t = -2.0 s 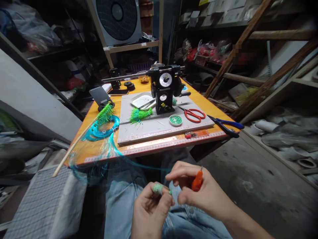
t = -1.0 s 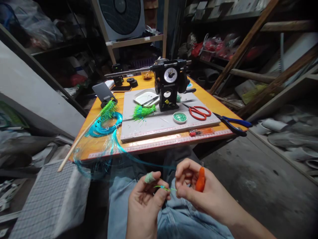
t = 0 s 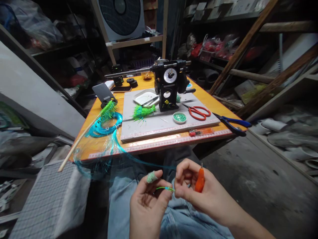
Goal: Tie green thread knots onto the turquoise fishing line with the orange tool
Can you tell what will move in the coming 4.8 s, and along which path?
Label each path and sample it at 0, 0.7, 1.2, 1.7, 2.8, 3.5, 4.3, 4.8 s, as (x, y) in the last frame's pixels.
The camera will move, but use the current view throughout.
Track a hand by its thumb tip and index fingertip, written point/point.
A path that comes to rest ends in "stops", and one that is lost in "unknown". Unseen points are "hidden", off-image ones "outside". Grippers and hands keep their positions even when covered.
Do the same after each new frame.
orange needle tool: (200, 181) (207, 185) (213, 207) (208, 197) (197, 193) (191, 200) (195, 199) (194, 196)
short green thread: (166, 189) (165, 182) (174, 187) (172, 181) (169, 188) (165, 186) (166, 188) (168, 189)
left hand: (173, 187)/(161, 174) (163, 185)/(153, 169) (162, 225)/(167, 172) (163, 185)/(168, 191) (167, 190)/(169, 196) (164, 182)/(161, 190) (166, 185)/(162, 192) (166, 185)/(164, 193)
right hand: (172, 192)/(179, 181) (182, 177)/(179, 186) (188, 186)/(174, 183) (187, 181)/(179, 179) (177, 190)/(178, 198) (165, 207)/(170, 218) (168, 206)/(167, 193) (170, 192)/(173, 195)

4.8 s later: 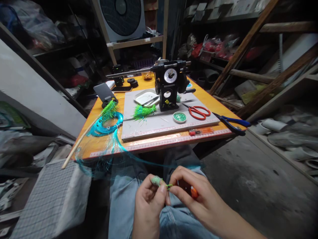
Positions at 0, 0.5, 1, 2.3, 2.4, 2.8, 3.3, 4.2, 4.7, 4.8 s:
orange needle tool: (194, 193) (174, 183) (188, 194) (166, 186) (167, 187) (169, 193) (169, 194) (174, 195) (183, 181) (211, 145)
short green thread: (168, 187) (167, 182) (168, 190) (159, 182) (159, 184) (162, 189) (162, 189) (160, 186) (163, 180) (150, 175)
left hand: (166, 182)/(164, 190) (166, 182)/(164, 190) (162, 188)/(164, 195) (157, 184)/(159, 194) (156, 184)/(157, 194) (161, 187)/(160, 198) (162, 187)/(161, 199) (158, 187)/(158, 197) (151, 184)/(150, 196) (147, 182)/(146, 195)
right hand: (170, 189)/(173, 192) (172, 184)/(165, 186) (176, 194)/(167, 192) (165, 189)/(163, 200) (164, 190)/(165, 201) (170, 194)/(167, 206) (166, 195)/(170, 213) (169, 195)/(163, 192) (186, 176)/(177, 151) (213, 149)/(205, 132)

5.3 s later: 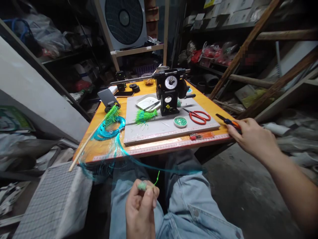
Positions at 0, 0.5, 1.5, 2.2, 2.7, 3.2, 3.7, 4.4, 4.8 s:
orange needle tool: (236, 125) (202, 195) (194, 193) (230, 140) (206, 117) (216, 175) (196, 211) (205, 122) (206, 137)
short green thread: (157, 179) (169, 187) (165, 185) (166, 177) (167, 175) (161, 185) (166, 200) (165, 189) (163, 181)
blue and black pliers: (229, 123) (195, 196) (191, 198) (226, 140) (240, 124) stops
red-handled scissors: (197, 116) (197, 116) (197, 116) (197, 116) (199, 116) (211, 181) (197, 221) (200, 124) (203, 116)
left hand: (151, 185)/(149, 202) (160, 194)/(159, 211) (166, 187)/(170, 191) (166, 183)/(173, 190) (168, 180)/(174, 189) (164, 191)/(171, 215) (165, 206)/(170, 228) (160, 196)/(170, 215) (157, 188)/(166, 206)
right hand: (229, 127)/(231, 126) (200, 210)/(192, 187) (192, 204)/(186, 199) (217, 143)/(214, 141) (200, 117)/(201, 115) (199, 182)/(189, 171) (191, 237)/(178, 232) (199, 126)/(198, 116) (199, 139)/(196, 135)

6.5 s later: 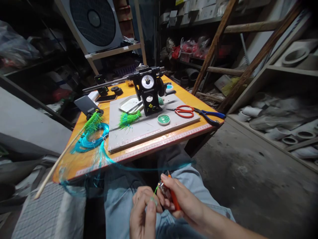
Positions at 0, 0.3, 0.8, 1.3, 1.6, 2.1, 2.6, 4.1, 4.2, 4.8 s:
orange needle tool: (174, 196) (174, 196) (187, 153) (192, 191) (180, 211) (181, 196) (179, 195) (125, 197) (85, 196) (84, 148)
short green thread: (156, 190) (156, 190) (154, 191) (160, 194) (159, 206) (160, 203) (158, 200) (102, 204) (56, 204) hidden
red-orange lighter: (164, 189) (164, 189) (179, 147) (183, 131) stops
left hand: (154, 200)/(161, 218) (153, 200)/(161, 218) (148, 202)/(158, 216) (155, 200)/(163, 224) (154, 202)/(164, 214) (154, 202)/(157, 204) (155, 201)/(158, 201) (71, 236)/(77, 235) outside outside
right hand: (159, 171)/(163, 204) (159, 171)/(163, 203) (176, 149)/(168, 144) (177, 177)/(161, 173) (167, 200)/(161, 203) (161, 201)/(164, 207) (159, 198)/(165, 206) (117, 204)/(105, 207) (75, 204)/(63, 208) (78, 151)/(76, 147)

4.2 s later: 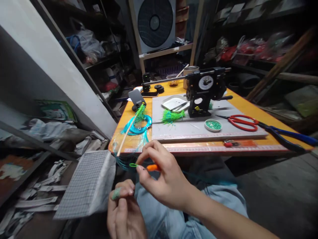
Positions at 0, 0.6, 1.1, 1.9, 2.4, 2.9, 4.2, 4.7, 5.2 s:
orange needle tool: (153, 168) (144, 130) (230, 180) (203, 194) (280, 198) (201, 145) (224, 184) (246, 199) (236, 193)
short green thread: hidden hidden hidden hidden hidden hidden (199, 173) (204, 180) (205, 191)
left hand: (123, 197)/(127, 197) (117, 195)/(122, 195) (182, 188)/(179, 183) (176, 178)/(172, 187) (184, 191)/(185, 201) (190, 185)/(186, 186) (200, 181)/(194, 182) (205, 188)/(196, 188) (211, 196)/(204, 198)
right hand: (144, 171)/(140, 170) (139, 131)/(138, 127) (208, 167)/(205, 165) (195, 187)/(192, 188) (250, 188)/(256, 202) (191, 144)/(192, 151) (200, 181)/(199, 190) (215, 184)/(214, 194) (210, 190)/(209, 195)

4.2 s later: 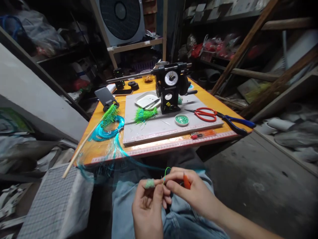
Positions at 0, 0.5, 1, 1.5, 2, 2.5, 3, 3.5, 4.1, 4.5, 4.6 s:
orange needle tool: (187, 181) (204, 192) (196, 188) (193, 190) (215, 194) (220, 196) (209, 183) (200, 183) stops
short green thread: (165, 175) (170, 181) (170, 192) (170, 176) (194, 171) (187, 199) (192, 174) (186, 172) (183, 177) stops
left hand: (165, 183)/(161, 184) (169, 191)/(163, 190) (174, 198)/(170, 200) (173, 201)/(168, 202) (171, 197)/(166, 197) (177, 202)/(182, 192) (183, 189)/(177, 200) (183, 190)/(177, 201) stops
right hand: (166, 183)/(165, 192) (179, 184)/(180, 192) (174, 191)/(174, 195) (172, 192)/(173, 199) (185, 200)/(185, 198) (184, 203)/(185, 206) (187, 179)/(183, 183) (182, 183)/(177, 179) (179, 185)/(176, 180) stops

